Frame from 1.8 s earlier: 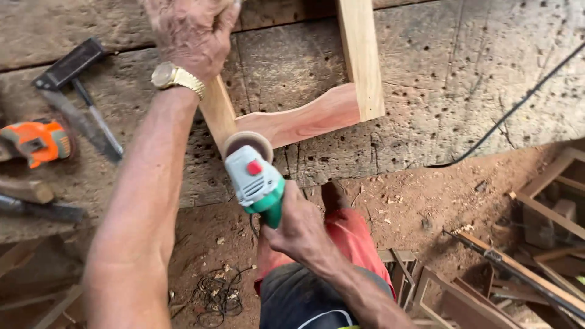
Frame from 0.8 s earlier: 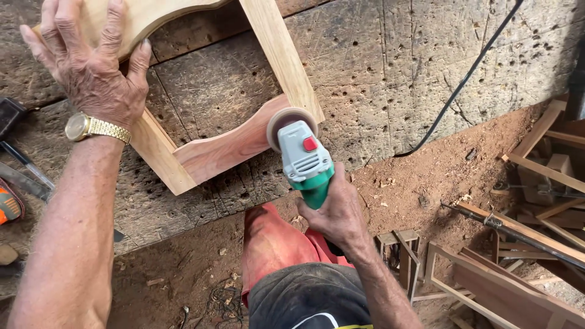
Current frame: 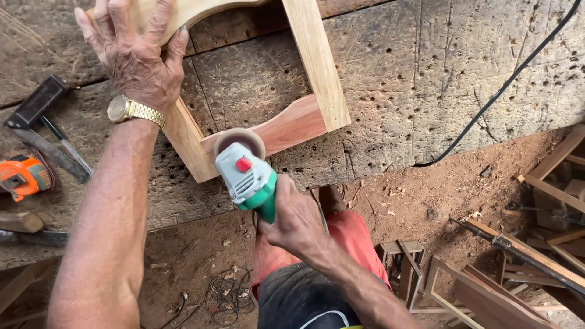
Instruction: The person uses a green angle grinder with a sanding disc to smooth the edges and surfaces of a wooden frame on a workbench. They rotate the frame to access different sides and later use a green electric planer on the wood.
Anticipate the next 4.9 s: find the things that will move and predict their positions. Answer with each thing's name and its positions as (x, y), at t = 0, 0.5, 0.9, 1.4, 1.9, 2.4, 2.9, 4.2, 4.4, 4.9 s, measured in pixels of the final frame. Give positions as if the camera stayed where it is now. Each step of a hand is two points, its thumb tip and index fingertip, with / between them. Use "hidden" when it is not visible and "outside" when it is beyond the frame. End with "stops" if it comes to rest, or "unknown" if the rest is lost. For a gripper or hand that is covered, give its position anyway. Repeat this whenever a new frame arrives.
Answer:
green angle grinder with sanding disc: (255, 190) (313, 164) (345, 157) (478, 294) (392, 306) (306, 257) (237, 211) (259, 195) (251, 202) (246, 190)
wooden frame with reddish rail: (229, 64) (236, 61) (234, 58) (254, 74) (256, 107) (249, 61) (257, 43) (249, 50) (255, 49) (256, 55)
left hand: (185, 41)/outside (188, 44)/outside (188, 40)/outside (180, 64)/(134, 26) (215, 163)/(185, 150) (187, 78)/(154, 64) outside (195, 12)/outside (196, 10)/outside (210, 22)/outside
right hand: (265, 218)/(281, 192) (302, 191)/(329, 166) (326, 185)/(357, 159) (425, 294)/(498, 278) (351, 308)/(410, 279) (276, 281)/(319, 256) (213, 236)/(249, 208) (233, 214)/(270, 192) (230, 220)/(268, 198) (237, 214)/(267, 188)

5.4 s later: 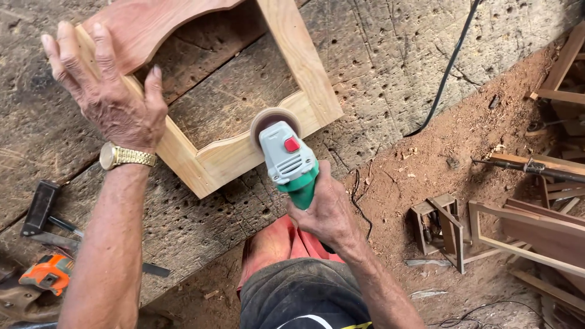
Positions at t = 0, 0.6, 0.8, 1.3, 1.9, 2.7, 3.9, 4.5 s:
green angle grinder with sanding disc: (296, 177) (294, 173) (282, 181) (250, 201) (215, 223) (267, 209) (372, 157) (282, 203)
wooden frame with reddish rail: (215, 80) (212, 78) (209, 82) (223, 73) (212, 73) (213, 77) (219, 67) (216, 66)
left hand: (151, 84)/(101, 29) (140, 83)/(98, 29) (141, 75)/(84, 25) (156, 66)/(99, 25) (153, 61)/(92, 27) (159, 65)/(94, 25) (151, 75)/(109, 20) (148, 75)/(105, 22)
right hand: (289, 199)/(311, 171) (289, 195)/(311, 164) (278, 205)/(295, 172) (249, 225)/(267, 195) (227, 242)/(240, 212) (263, 233)/(284, 202) (353, 176)/(380, 147) (287, 221)/(301, 191)

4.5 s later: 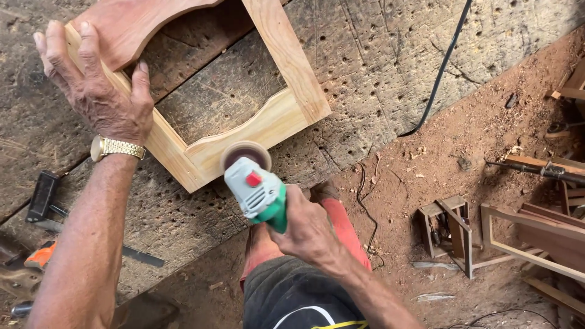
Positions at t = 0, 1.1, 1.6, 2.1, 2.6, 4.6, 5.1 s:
green angle grinder with sanding disc: (265, 206) (368, 158) (292, 200) (351, 172) (348, 168) (252, 202) (243, 248)
right hand: (270, 224)/(285, 195) (343, 180)/(375, 156) (292, 218)/(310, 189) (333, 195)/(359, 168) (327, 190)/(356, 162) (233, 229)/(259, 195) (247, 269)/(259, 235)

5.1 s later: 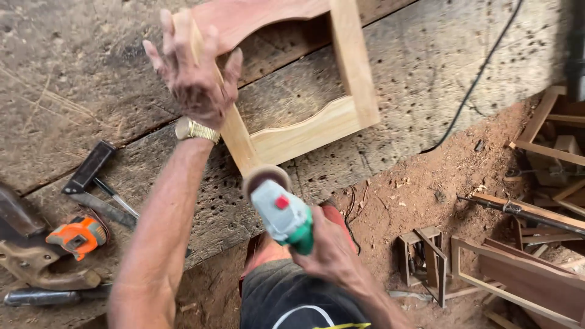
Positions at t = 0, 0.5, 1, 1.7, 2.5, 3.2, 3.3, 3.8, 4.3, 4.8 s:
green angle grinder with sanding disc: (292, 227) (482, 263) (500, 268) (426, 228) (397, 232) (445, 237) (434, 240) (347, 264) (152, 207) (160, 192)
wooden frame with reddish rail: (279, 73) (318, 68) (349, 60) (306, 72) (296, 87) (301, 90) (301, 90) (301, 90) (300, 99) (337, 83)
left hand: (243, 59)/(220, 31) (335, 158)/(324, 128) (312, 142)/(301, 87) (291, 177)/(273, 153) (290, 183)/(272, 167) (364, 311)/(384, 301) (352, 317)/(372, 310) outside (195, 260)/(172, 247) (201, 231)/(177, 236)
right hand: (295, 247)/(308, 216) (450, 273)/(492, 260) (468, 277)/(512, 255) (396, 247)/(435, 219) (372, 257)/(403, 227) (417, 255)/(436, 218) (408, 258)/(420, 224) (327, 278)/(323, 244) (233, 220)/(255, 180) (371, 168)/(353, 145)

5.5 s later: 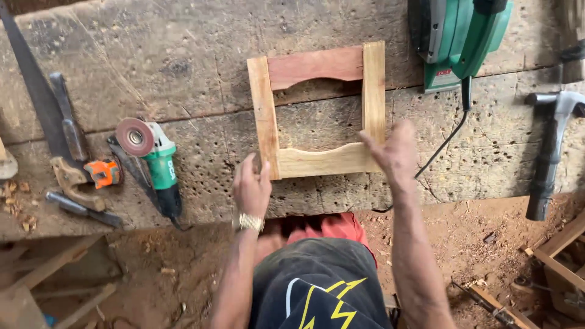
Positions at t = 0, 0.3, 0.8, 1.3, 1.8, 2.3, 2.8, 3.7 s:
wooden frame with reddish rail: (318, 111) (322, 109) (326, 107) (317, 106) (315, 114) (309, 113) (293, 113) (285, 109)
green electric planer: (459, 32) (459, 32) (459, 32) (459, 32) (422, 28) (357, 206) (301, 220) (290, 193)
left hand: (265, 166)/(249, 158) (273, 153)/(264, 151) (278, 153)/(266, 150) (281, 157)/(270, 162) (286, 165)/(272, 168) (251, 100)/(234, 93) (227, 95)/(228, 79) (213, 93)/(224, 81)
right hand: (363, 134)/(398, 121) (373, 142)/(390, 135) (377, 143)/(394, 137) (454, 51)/(468, 53) outside/(439, 21) (395, 222)/(382, 214) (294, 254)/(305, 245) (286, 223)/(294, 223)

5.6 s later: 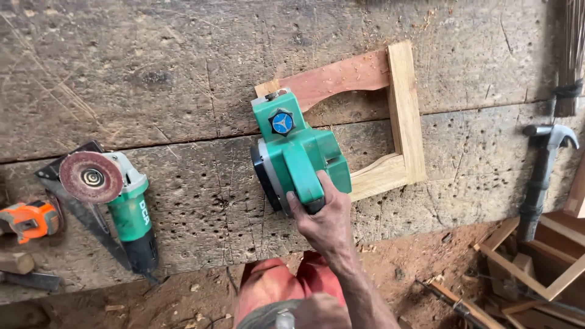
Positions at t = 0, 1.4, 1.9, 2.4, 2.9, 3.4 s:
green electric planer: (300, 155) (287, 120) (276, 69) (358, 243) (328, 257) (320, 236)
left hand: outside/(317, 325) (351, 232)/(348, 225) (353, 236)/(347, 230) (246, 118)/(224, 97) (267, 84)/(250, 76) (218, 79)/(242, 67)
right hand: (289, 193)/(304, 187) (277, 151)/(293, 146) (265, 95)/(281, 82) (353, 287)/(363, 282) (324, 295)/(333, 293) (317, 276)/(329, 278)

